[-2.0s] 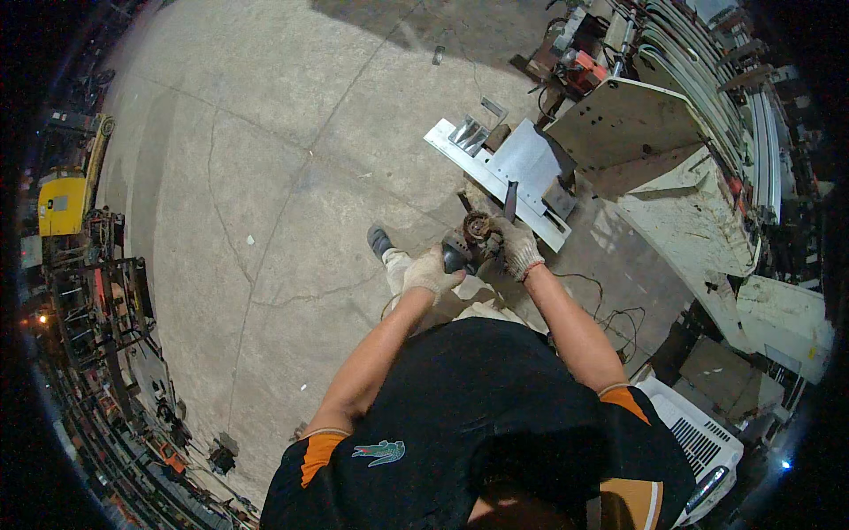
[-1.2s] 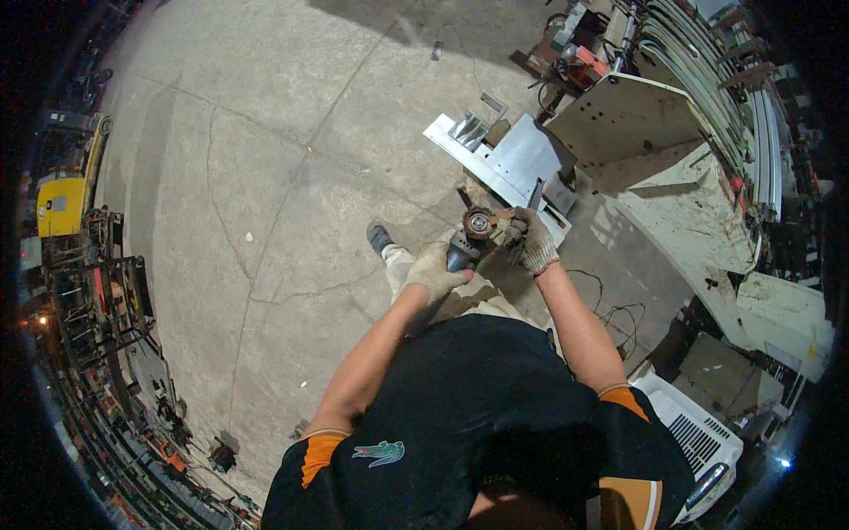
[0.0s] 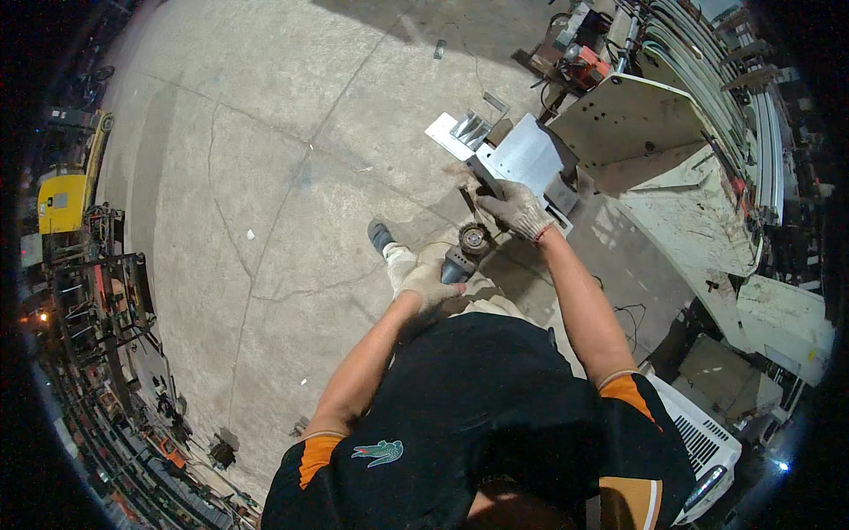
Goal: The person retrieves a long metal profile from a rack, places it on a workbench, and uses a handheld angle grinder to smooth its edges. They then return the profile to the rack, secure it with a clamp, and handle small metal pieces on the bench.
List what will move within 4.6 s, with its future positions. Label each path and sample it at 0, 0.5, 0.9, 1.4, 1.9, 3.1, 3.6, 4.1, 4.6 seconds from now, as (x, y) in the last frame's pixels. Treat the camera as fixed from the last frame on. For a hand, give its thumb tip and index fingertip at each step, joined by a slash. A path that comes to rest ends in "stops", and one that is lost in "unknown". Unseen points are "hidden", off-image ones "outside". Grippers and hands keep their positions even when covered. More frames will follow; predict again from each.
angle grinder with red wire cup brush: (456, 266) (457, 262) (453, 266) (452, 267) (447, 270) (413, 257) (427, 263) (438, 258) (430, 291)
dark steel bracket with flat arm: (491, 188) (512, 206) (497, 222) (499, 215) (488, 229) (438, 198) (467, 188) (477, 194) (501, 213)
left hand: (463, 287)/(447, 265) (464, 284)/(447, 254) (458, 290)/(441, 271) (464, 301)/(446, 265) (447, 298)/(441, 256) (425, 287)/(408, 280) (434, 280)/(415, 267) (447, 280)/(430, 261) (445, 275)/(449, 282)
right hand: (481, 199)/(487, 196) (492, 209)/(497, 214) (480, 232)/(484, 224) (486, 228)/(487, 212) (488, 233)/(484, 219) (443, 216)/(439, 193) (444, 197)/(450, 180) (463, 204)/(471, 199) (482, 221)/(487, 216)

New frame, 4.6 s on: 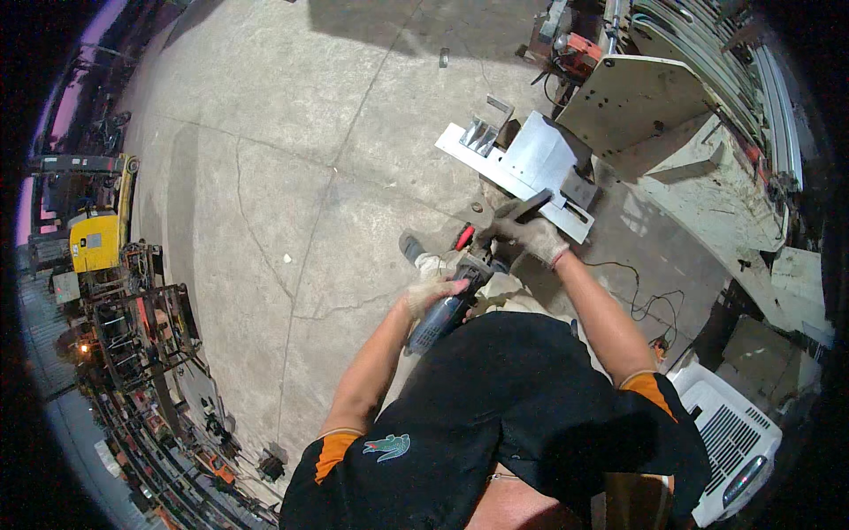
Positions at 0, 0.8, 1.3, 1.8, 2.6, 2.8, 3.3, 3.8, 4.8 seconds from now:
angle grinder with red wire cup brush: (452, 299) (458, 272) (452, 264) (447, 266) (446, 276) (431, 289) (430, 288) (445, 273) (567, 381)
dark steel bracket with flat arm: (515, 216) (508, 221) (498, 273) (537, 196) (555, 217) (553, 223) (542, 180) stops
left hand: (464, 284)/(471, 290) (467, 292)/(447, 269) (451, 271)/(440, 253) (448, 274)/(444, 242) (456, 291)/(441, 268) (449, 295)/(437, 288) (452, 295)/(438, 284) (463, 282)/(458, 265) (590, 393)/(588, 371)
right hand: (495, 227)/(500, 221) (500, 231)/(503, 222) (494, 278)/(488, 267) (510, 213)/(523, 203) (538, 230)/(549, 230) (538, 237)/(551, 238) (539, 188)/(550, 189) (536, 274)/(538, 277) (579, 397)/(571, 373)

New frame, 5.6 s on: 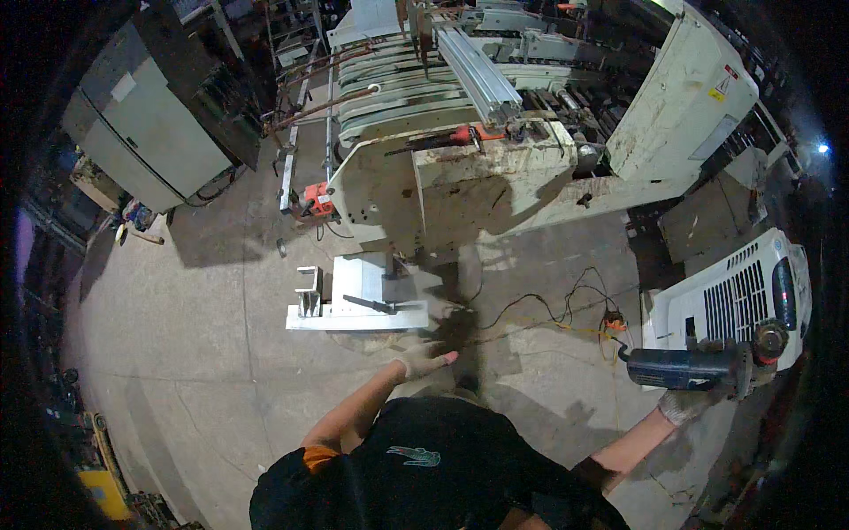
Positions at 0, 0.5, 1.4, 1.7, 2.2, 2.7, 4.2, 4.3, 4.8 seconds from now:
angle grinder with red wire cup brush: (703, 367) (667, 310) (611, 179) (595, 158) (579, 161) (618, 177) (568, 137) stops
left hand: (453, 357)/(439, 342) (469, 227)/(452, 201) (456, 122)/(434, 111) (500, 110)/(476, 87) (501, 123)/(485, 91) (506, 118)/(487, 89) (506, 131)/(486, 99) stops
right hand: (728, 380)/(727, 343) (693, 303)/(683, 287) (628, 161)/(617, 156) (608, 140)/(594, 137) (593, 144)/(582, 140) (612, 158)/(620, 155) (562, 142)/(582, 134) (563, 139)/(582, 135) (564, 146)/(591, 131)

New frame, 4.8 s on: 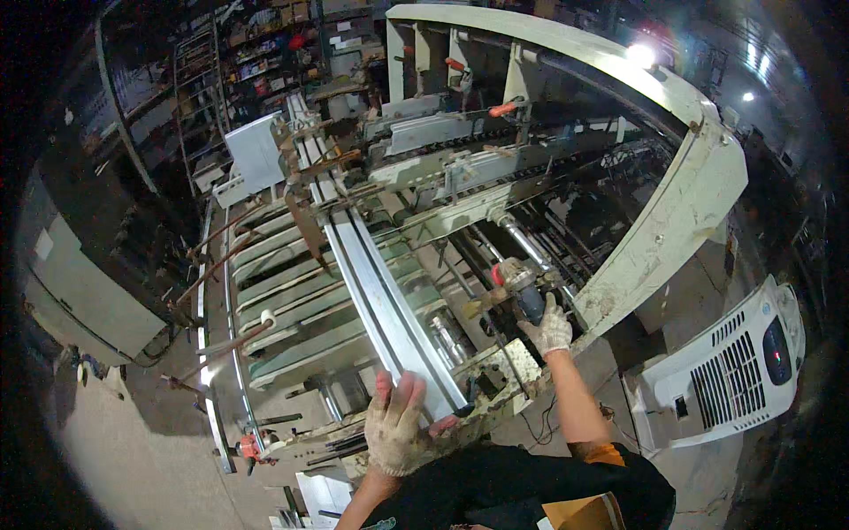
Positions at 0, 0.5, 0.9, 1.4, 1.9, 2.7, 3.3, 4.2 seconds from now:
long slotted aluminium profile: (356, 258) (356, 258) (362, 264) (364, 264) (386, 265) (367, 259) (360, 261) (357, 268)
left hand: (448, 419)/(418, 382) (449, 414)/(421, 379) (452, 415)/(424, 376) (449, 419)/(423, 377) (293, 218)/(280, 208) (325, 191)/(321, 189) (317, 191)/(315, 189) (308, 191)/(309, 196)
right hand: (522, 325)/(553, 293) (524, 322)/(553, 292) (536, 308)/(557, 282) (399, 317)/(413, 270) (353, 271)/(386, 223) (354, 273)/(383, 237) (342, 278)/(382, 229) (370, 245)/(373, 239)

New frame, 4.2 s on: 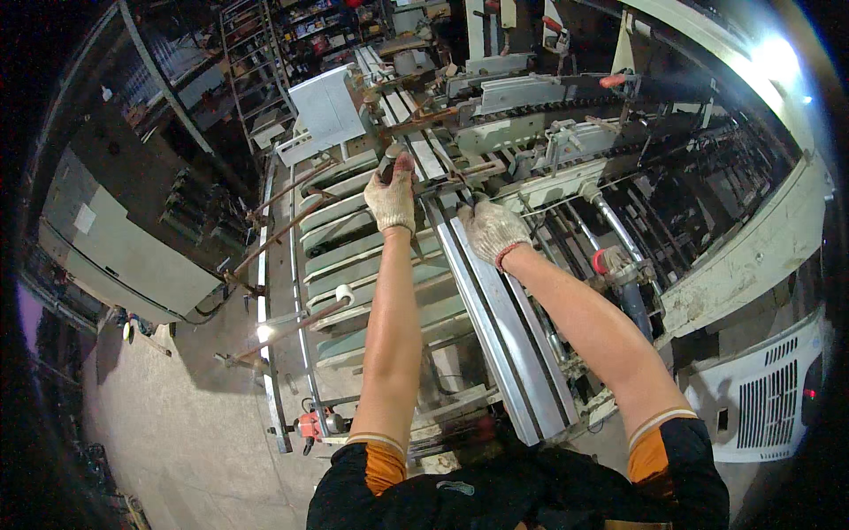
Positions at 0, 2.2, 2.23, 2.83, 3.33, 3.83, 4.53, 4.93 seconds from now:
rusty pointed steel bracket with slotted arm: (414, 189) (415, 207) (416, 206) (413, 197) (410, 197) (412, 195) (403, 201) (415, 207)
small steel clamp plate with holes: hidden hidden hidden (444, 195) (444, 195) (444, 193) (476, 223) (476, 225)
left hand: (400, 153)/(400, 158) (384, 162)/(396, 167) (383, 162)/(395, 167) (374, 169)/(383, 173) (362, 167)/(380, 173) (378, 146)/(393, 168) (358, 149)/(375, 166) (386, 164)/(396, 174)
right hand: (469, 218)/(472, 211) (456, 186)/(437, 173) (458, 186)/(440, 172) (485, 153)/(463, 143) (511, 181)/(506, 183) (462, 192)/(468, 197) (497, 229)/(491, 207) (494, 227)/(486, 206)

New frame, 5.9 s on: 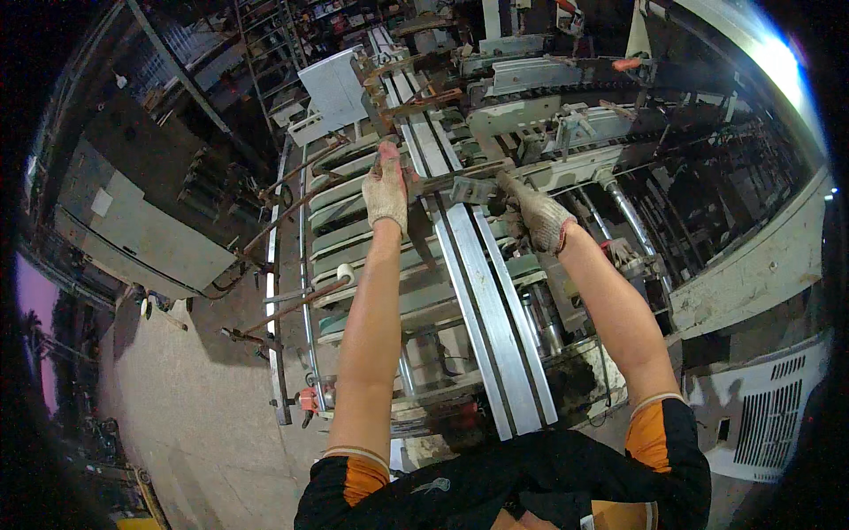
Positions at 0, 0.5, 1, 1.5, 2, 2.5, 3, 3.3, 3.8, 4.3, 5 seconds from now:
rusty pointed steel bracket with slotted arm: (415, 185) (417, 189) (419, 190) (419, 188) (419, 191) (419, 191) (421, 189) (421, 189) (415, 191) (418, 191) (318, 231)
small steel clamp plate with holes: (475, 191) (467, 214) (471, 215) (471, 214) (474, 204) (459, 220) stops
left hand: (383, 142)/(402, 159) (389, 142)/(402, 161) (391, 146)/(401, 163) (392, 165)/(393, 165) (396, 171)/(396, 170) (400, 168)/(401, 169) (399, 170)/(401, 169) (398, 169)/(399, 169) (388, 183)/(383, 175) (399, 184)/(392, 175) (260, 221)/(300, 202)
right hand: (500, 174)/(501, 203) (494, 210)/(491, 195) (498, 221)/(497, 195) (494, 221)/(495, 194) (495, 206)/(494, 208) (488, 223)/(491, 202) (485, 220)/(481, 192) (485, 222)/(483, 197) (508, 207)/(509, 209) (520, 200)/(514, 219) (599, 214)/(582, 208)

